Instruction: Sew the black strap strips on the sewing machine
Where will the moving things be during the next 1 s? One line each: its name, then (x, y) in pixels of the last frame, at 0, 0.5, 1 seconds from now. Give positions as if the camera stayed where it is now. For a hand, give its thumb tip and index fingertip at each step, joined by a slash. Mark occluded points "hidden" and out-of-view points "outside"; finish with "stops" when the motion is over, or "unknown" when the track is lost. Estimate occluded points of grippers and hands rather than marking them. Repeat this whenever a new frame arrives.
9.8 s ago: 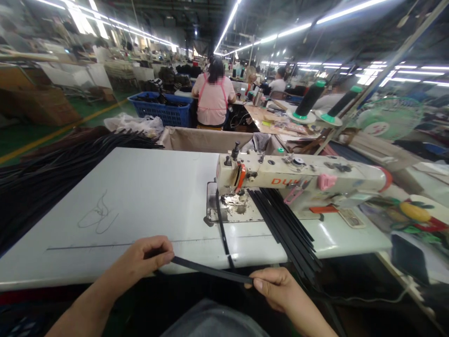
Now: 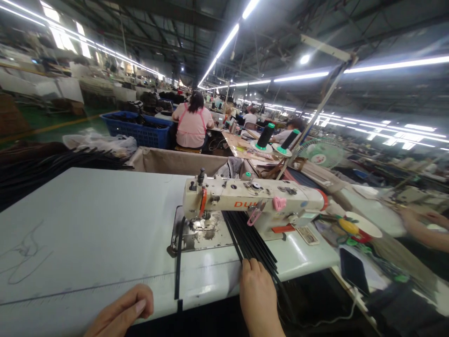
small bunch of black strap strips: (243, 245) (238, 247) (234, 246)
right hand: (250, 269)/(242, 267) (240, 260)/(248, 247) (241, 262)/(243, 251)

